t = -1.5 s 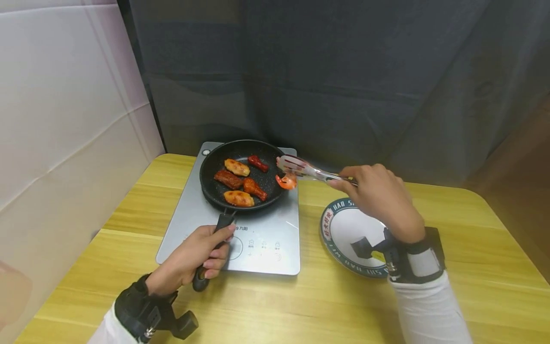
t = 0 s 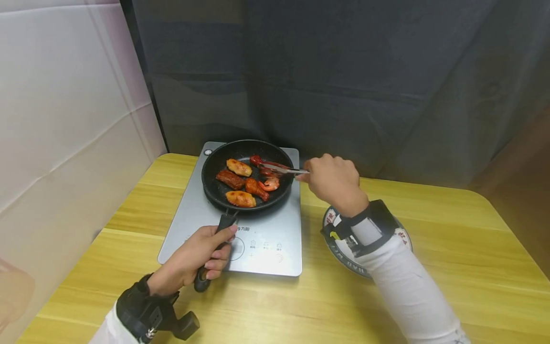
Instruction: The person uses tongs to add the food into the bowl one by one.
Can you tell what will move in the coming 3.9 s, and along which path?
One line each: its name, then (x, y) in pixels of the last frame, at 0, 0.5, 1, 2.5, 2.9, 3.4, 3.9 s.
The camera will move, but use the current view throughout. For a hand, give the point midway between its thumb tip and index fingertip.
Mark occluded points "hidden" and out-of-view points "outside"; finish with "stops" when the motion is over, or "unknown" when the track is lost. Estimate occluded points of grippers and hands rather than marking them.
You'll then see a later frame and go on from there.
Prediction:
metal tongs: (290, 170) (288, 170) (289, 170) (311, 167) (323, 177) (356, 203) (388, 234)
right hand: (309, 178) (308, 177) (306, 175) (329, 186) (344, 193) (381, 221) (416, 253)

